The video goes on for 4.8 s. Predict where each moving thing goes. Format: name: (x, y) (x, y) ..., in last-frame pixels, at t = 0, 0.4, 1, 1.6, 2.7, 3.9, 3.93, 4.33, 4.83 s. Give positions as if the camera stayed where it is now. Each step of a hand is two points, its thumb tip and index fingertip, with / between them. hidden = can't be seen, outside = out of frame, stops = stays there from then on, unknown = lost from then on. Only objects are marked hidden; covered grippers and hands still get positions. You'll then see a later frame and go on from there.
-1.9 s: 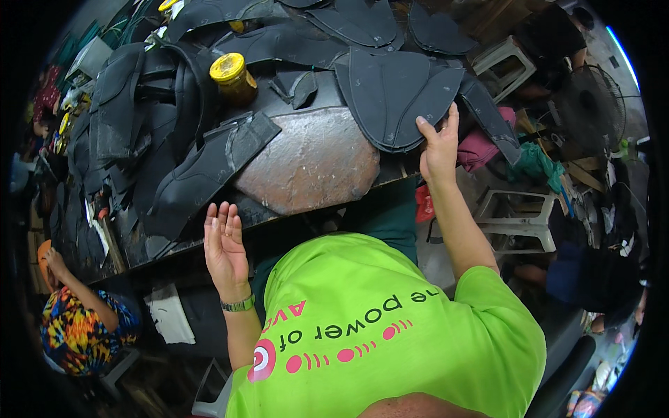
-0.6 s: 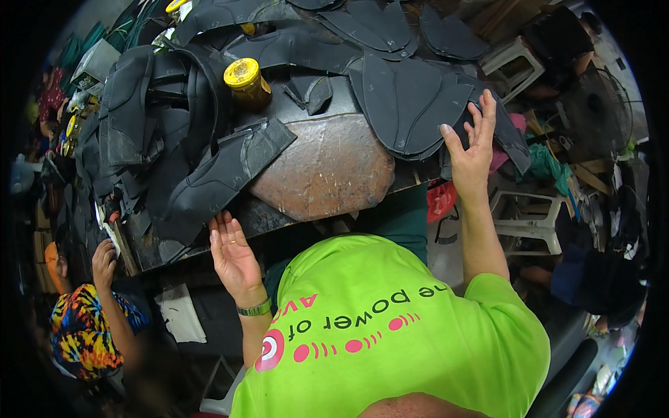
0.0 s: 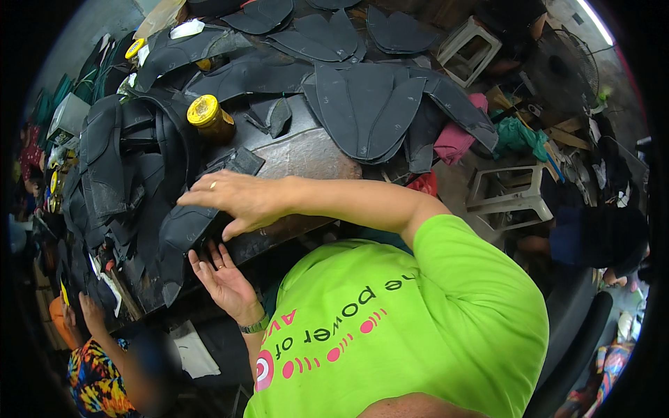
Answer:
long black shoe heel panel: (456, 101) (456, 101) (456, 101) (456, 101) (456, 101) (507, 110) (508, 110) (383, 134) (359, 147)
long black shoe heel panel: (193, 217) (193, 222) (189, 235) (185, 227) (199, 218) stops
left hand: (200, 267)/(192, 249) (206, 260)/(202, 244) (196, 260)/(199, 245) (183, 259)/(186, 249) (264, 236)/(255, 218) (361, 160)/(369, 125) (363, 163)/(370, 128) (364, 157)/(367, 140) (362, 171)/(364, 154)
right hand: (229, 231)/(184, 202) (207, 248)/(174, 221) (207, 245)/(170, 224) (217, 251)/(184, 226) (437, 107)/(450, 62) (498, 89)/(506, 75) (498, 91)/(506, 76) (393, 182)/(421, 133) (406, 169)/(424, 128)

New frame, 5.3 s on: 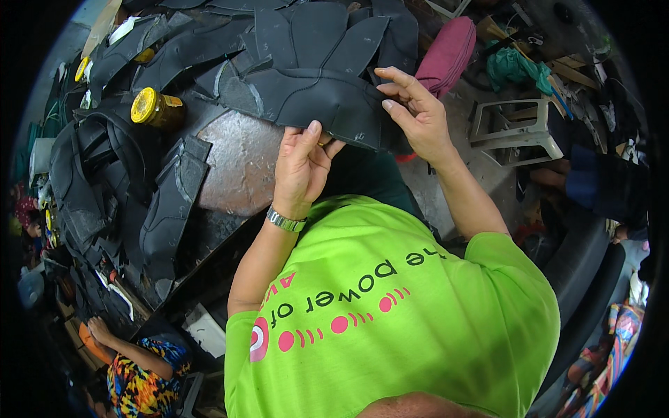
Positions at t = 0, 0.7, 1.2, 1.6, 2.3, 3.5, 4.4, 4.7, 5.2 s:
long black shoe heel panel: (314, 102) (313, 103) (339, 133) (439, 12) hidden (434, 20) stops
long black shoe heel panel: (172, 212) (172, 212) (172, 212) (172, 212) (172, 212) (188, 271) (191, 291) (184, 291) (161, 246)
long black shoe heel panel: hidden hidden hidden hidden hidden (158, 243) (169, 244) (142, 248) (272, 130)
left hand: (312, 123)/(318, 105) (323, 129)/(320, 104) (249, 119)/(230, 94) (247, 143)/(243, 124) (222, 233)/(217, 217) (213, 277)/(202, 258) (235, 291)/(220, 278) (226, 287)/(214, 277) (189, 243)/(190, 245)
right hand: (385, 105)/(380, 70) (391, 107)/(380, 83) (418, 119)/(405, 98) (483, 20)/(478, 6) (367, 31)/(352, 1) (202, 243)/(159, 229) (187, 222)/(136, 231) (169, 216)/(105, 213) (238, 121)/(230, 31)

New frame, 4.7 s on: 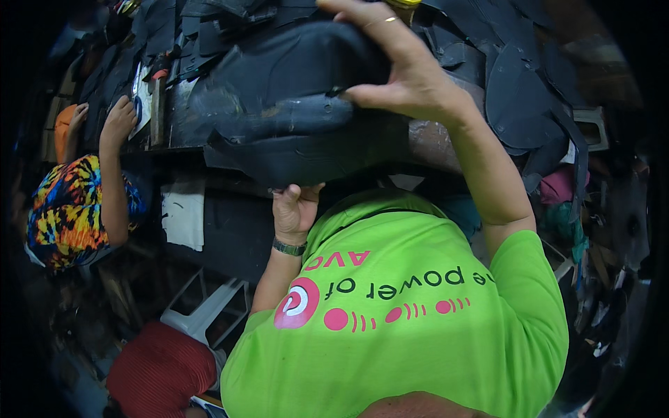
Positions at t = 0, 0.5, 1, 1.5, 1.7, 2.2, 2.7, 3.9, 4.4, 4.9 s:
long black shoe heel panel: (298, 157) (345, 95) (452, 66) (452, 66) (452, 66) (452, 66) hidden hidden hidden hidden
long black shoe heel panel: (293, 73) (509, 134) (390, 124) (399, 121) (390, 125) (369, 126) (319, 95) (329, 91) stops
left hand: (293, 191)/(289, 171) (300, 121)/(302, 123) (289, 108)/(302, 102) (341, 137)/(367, 126) (343, 134)/(362, 121) (315, 136)/(333, 120) (249, 120)/(263, 103) (366, 164)/(368, 152) (401, 143)/(406, 134) (398, 148)/(403, 138)
right hand: (352, 82)/(325, 1) (496, 103)/(544, 66) (415, 170)/(456, 103) (401, 175)/(430, 114) (405, 177)/(432, 116) (409, 170)/(425, 121) (413, 151)/(423, 114) (409, 156)/(415, 115) outside outside

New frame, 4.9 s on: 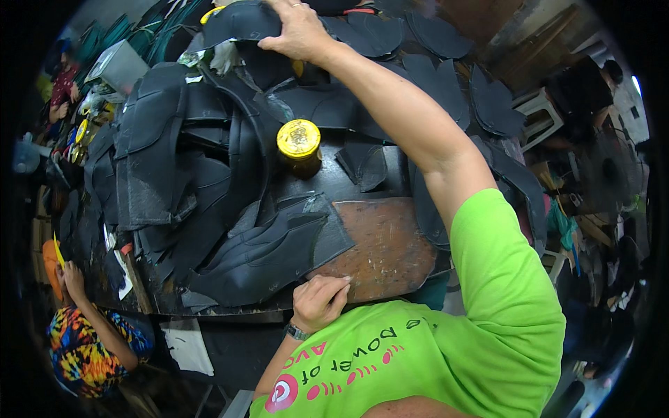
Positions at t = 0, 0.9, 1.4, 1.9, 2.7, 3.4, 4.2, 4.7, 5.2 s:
long black shoe heel panel: (243, 23) (285, 34) stops
black three-lobed shoe vamp: (371, 34) (371, 34) (371, 34) (371, 34) (368, 34) (448, 90) (387, 308) (364, 257) (363, 252)
left hand: (345, 285)/(344, 279) (328, 280)/(330, 277) (327, 278)/(329, 274) (330, 287)/(331, 281) (331, 289)/(333, 284) (351, 295)/(340, 272) (321, 289)/(317, 281) (341, 286)/(337, 269) (335, 289)/(306, 255)
right hand: (265, 38)/outside (437, 133)/(434, 90) (471, 92)/(475, 73) (441, 50)/(463, 42) (387, 40)/(393, 47) (518, 109)/(534, 59) (397, 237)/(392, 199) (439, 175)/(443, 139) (368, 101)/(387, 45)

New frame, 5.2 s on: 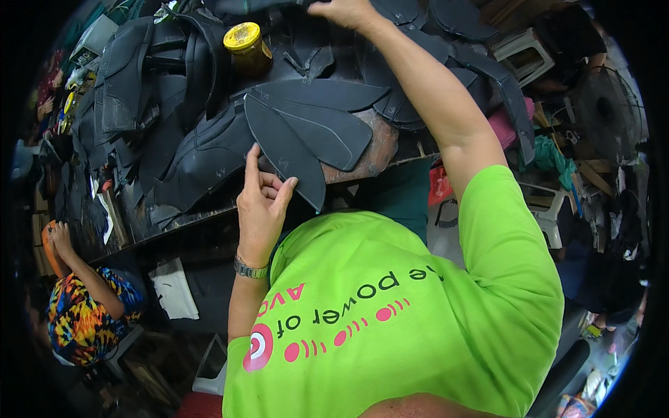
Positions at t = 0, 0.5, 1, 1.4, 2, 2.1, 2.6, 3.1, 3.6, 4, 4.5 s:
stack of black three-lobed shoe vamps: (395, 84) (395, 84) (395, 84) (395, 84) (396, 60) (408, 58) outside (438, 12) (438, 12) hidden hidden
black three-lobed shoe vamp: (308, 127) (319, 111) (319, 111) (319, 111) (319, 111) (319, 111) (319, 111) (319, 111) (298, 149) (290, 137) (290, 137)
long black shoe heel panel: (272, 4) (256, 93) (260, 70) (235, 118) (247, 151) (246, 152) (253, 161) (223, 194) (219, 211) (358, 111) (183, 231)
left hand: (290, 182)/(258, 146) (317, 195)/(256, 123) (330, 167)/(297, 114) (240, 167)/(232, 138) (238, 200)/(221, 167) (237, 201)/(221, 169) (241, 207)/(229, 173) (183, 230)/(179, 195) (186, 244)/(175, 209) (343, 196)/(339, 156) (195, 240)/(170, 230)
right hand: (313, 8)/outside (319, 70)/(282, 40) (299, 61)/(264, 44) (398, 87)/(440, 36) (422, 78)/(459, 56) (439, 74)/(474, 47) outside (365, 21)/outside (302, 118)/(294, 63) (369, 129)/(354, 90) (357, 187)/(350, 151)

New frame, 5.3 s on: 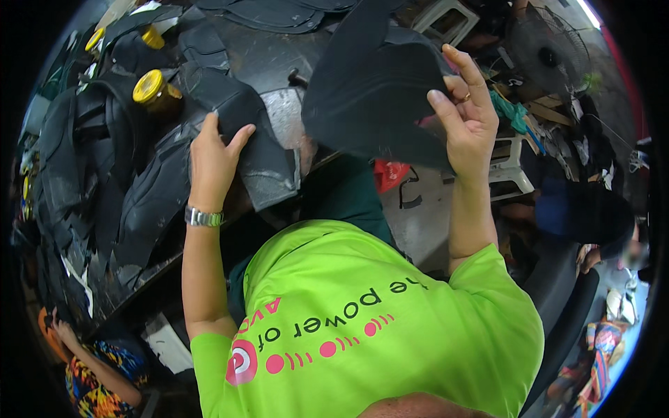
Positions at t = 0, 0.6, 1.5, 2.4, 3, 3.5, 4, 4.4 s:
black three-lobed shoe vamp: (378, 94) (316, 192) (306, 228) (304, 238) (302, 239) (302, 236) (296, 259) (289, 272)
left hand: (247, 132)/(224, 125) (299, 174)/(292, 145) (302, 184)/(313, 166) (307, 185)/(305, 153) (306, 189)/(310, 177) (263, 188)/(262, 166) (262, 214)/(268, 200) (268, 238)/(268, 235)
right hand: (432, 95)/(451, 49) (358, 159)/(344, 94) (344, 186)/(316, 143) (333, 182)/(329, 169) (326, 185)/(323, 172) (326, 187)/(325, 172) (305, 213)/(302, 195) (298, 230)/(292, 216)

